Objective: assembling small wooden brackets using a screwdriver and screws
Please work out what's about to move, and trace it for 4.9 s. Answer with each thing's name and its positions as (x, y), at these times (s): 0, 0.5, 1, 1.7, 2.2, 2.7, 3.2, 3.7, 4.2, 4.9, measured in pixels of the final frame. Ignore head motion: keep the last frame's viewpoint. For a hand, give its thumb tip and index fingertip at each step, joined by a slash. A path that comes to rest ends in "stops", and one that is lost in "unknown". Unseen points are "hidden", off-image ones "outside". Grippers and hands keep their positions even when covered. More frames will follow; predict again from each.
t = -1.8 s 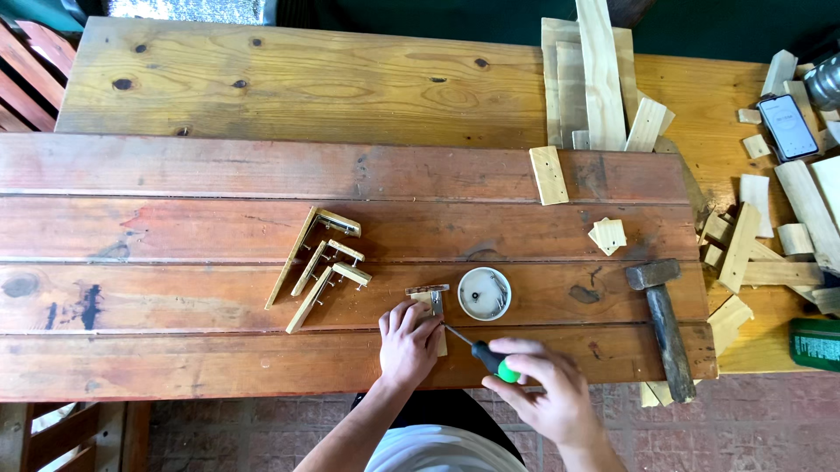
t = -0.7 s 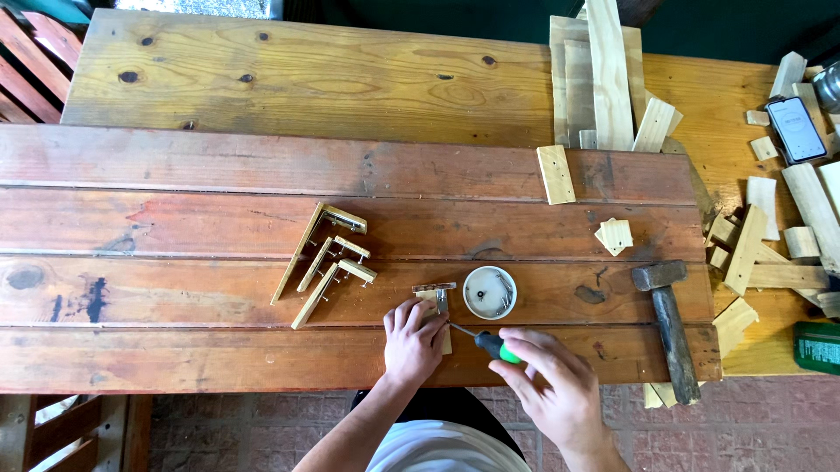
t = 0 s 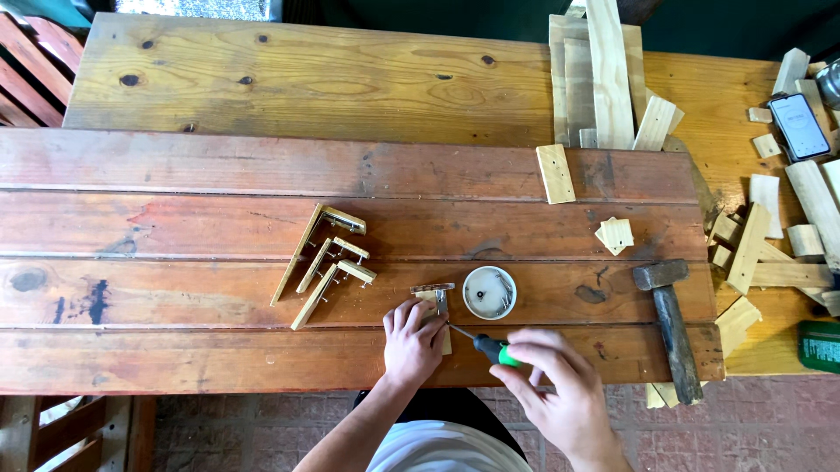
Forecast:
screwdriver with black and green handle: (483, 344) (489, 336) (487, 355) (495, 347) (513, 346) (477, 321) (460, 306) stops
right hand: (498, 372)/(510, 353) (509, 369)/(505, 345) (480, 379)/(510, 360) (506, 365)/(513, 346) (531, 372)/(547, 355) (475, 376)/(485, 365) (489, 308)/(487, 304) (481, 304)/(483, 301) (453, 312)/(450, 307) (446, 303)/(450, 304)

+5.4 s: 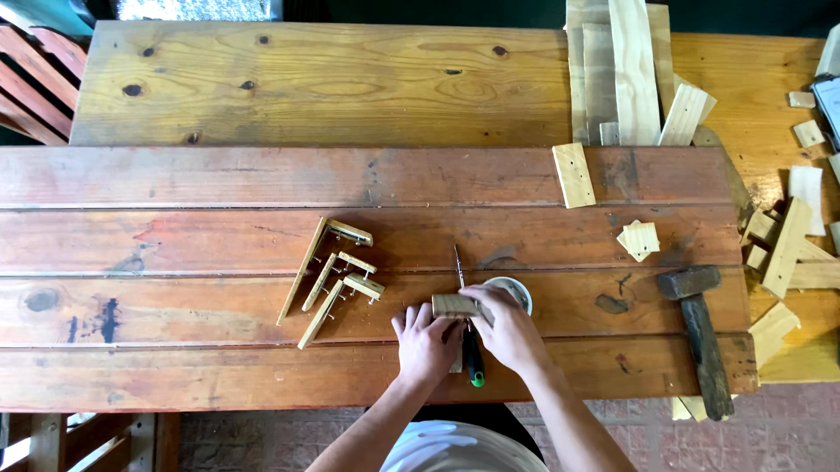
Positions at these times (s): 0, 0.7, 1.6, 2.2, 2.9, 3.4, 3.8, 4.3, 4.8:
screwdriver with black and green handle: (469, 333) (469, 333) (472, 338) (543, 374) (518, 359) (506, 361) (482, 358) (472, 364) (472, 361)
left hand: (462, 325)/(452, 325) (458, 321)/(455, 321) (460, 316)/(456, 316) stops
right hand: (470, 310)/(461, 291) (466, 315)/(462, 314) (463, 365)/(481, 342) (555, 387)/(575, 363) (544, 382)/(544, 373) (535, 377)/(536, 365) (495, 365)/(509, 358) (500, 379)/(501, 365) (479, 374)/(507, 361)

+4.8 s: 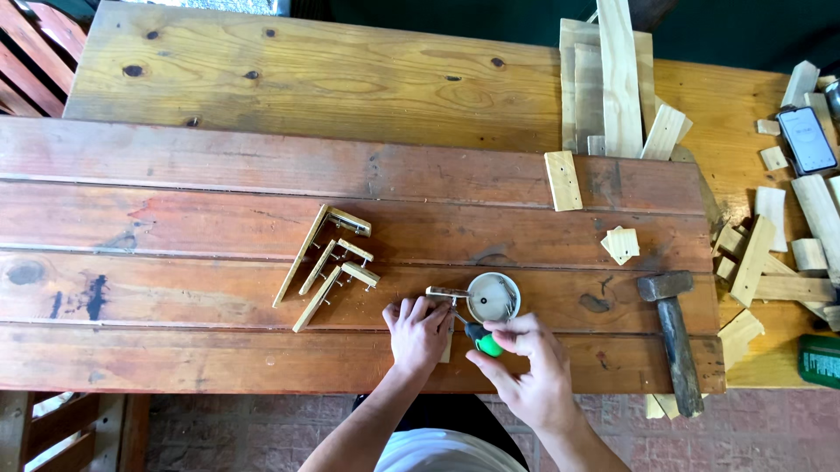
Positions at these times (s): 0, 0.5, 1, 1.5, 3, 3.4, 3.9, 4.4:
screwdriver with black and green handle: (474, 330) (478, 322) (489, 317) (496, 328) (458, 305) stops
wooden L-bracket with metal brace: (446, 303) (446, 303) (447, 301) (445, 315) (419, 328) (381, 311) (353, 301) (350, 294)
left hand: (452, 310)/(451, 304) (451, 307)/(447, 312) (454, 307)/(450, 308) (436, 323)/(438, 310) (385, 362)/(394, 349) (348, 362)/(353, 345) (324, 354)/(324, 336) (314, 341)/(317, 325)
right hand: (473, 355)/(501, 342) (502, 345)/(492, 328) (494, 336)/(500, 319) (498, 384)/(507, 372) (433, 337)/(445, 329) (411, 325)/(406, 302) (387, 310)/(374, 291) (386, 305)/(374, 285)

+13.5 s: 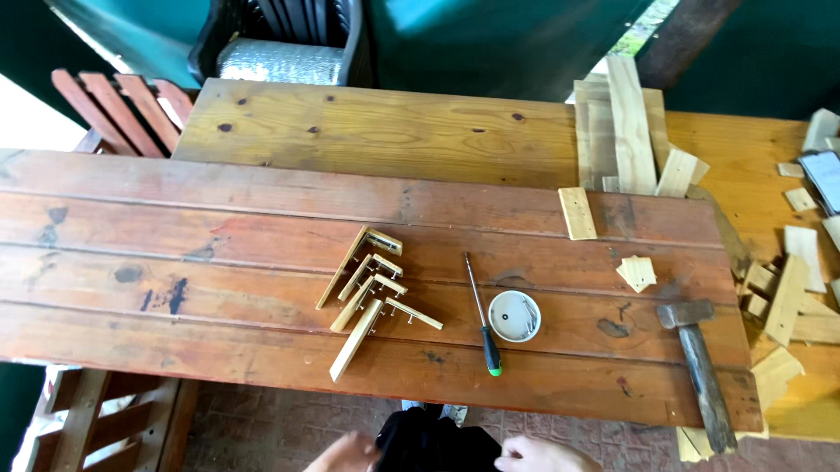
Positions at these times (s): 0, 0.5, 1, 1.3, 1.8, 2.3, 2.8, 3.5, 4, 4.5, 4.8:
screwdriver with black and green handle: (484, 326) (484, 326) (484, 326) (484, 326) (484, 326) (484, 326) (484, 326) (495, 324) (549, 347) (536, 361) (539, 362)
long-armed wooden L-bracket with metal brace: (362, 245) (362, 245) (365, 251) (377, 246) (421, 271) (471, 335) (461, 321) (464, 319) stops
left hand: (376, 453)/(372, 463) (332, 336)/(329, 307) (328, 307)/(340, 281) (331, 298)/(349, 265) (385, 313)/(393, 287) (455, 315)/(454, 268) (468, 367)/(469, 351) (478, 347)/(471, 332) stops

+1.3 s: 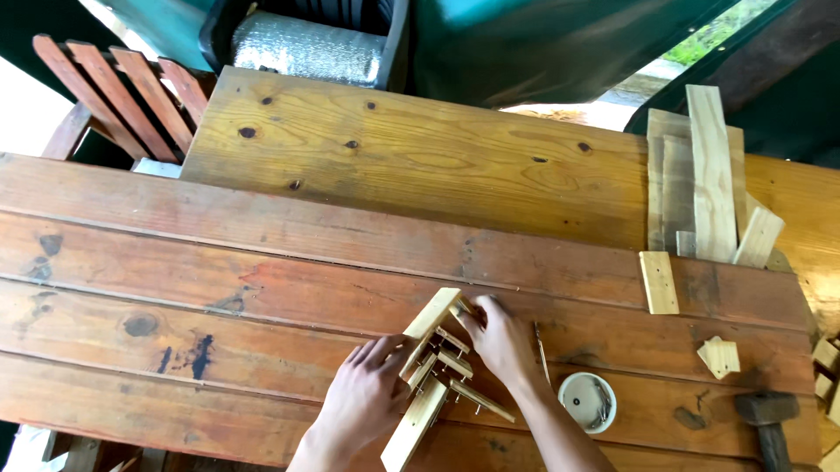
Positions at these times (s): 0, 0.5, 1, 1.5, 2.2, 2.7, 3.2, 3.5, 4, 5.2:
screwdriver with black and green handle: (542, 357) (542, 357) (542, 357) (542, 357) (553, 393) (642, 461) (624, 471) (622, 467) (622, 470) outside
long-armed wooden L-bracket with metal brace: (440, 312) (500, 360) (540, 421) (526, 399) (525, 392) stops
left hand: (393, 383)/(415, 345) (470, 426)/(480, 394) outside/(591, 423) (539, 462)/(540, 442) (541, 428)/(534, 410) stops
right hand: (460, 316)/(471, 309) (517, 372)/(528, 332) (538, 431)/(541, 397) (530, 412)/(538, 383) (552, 428)/(571, 421) outside outside outside outside outside

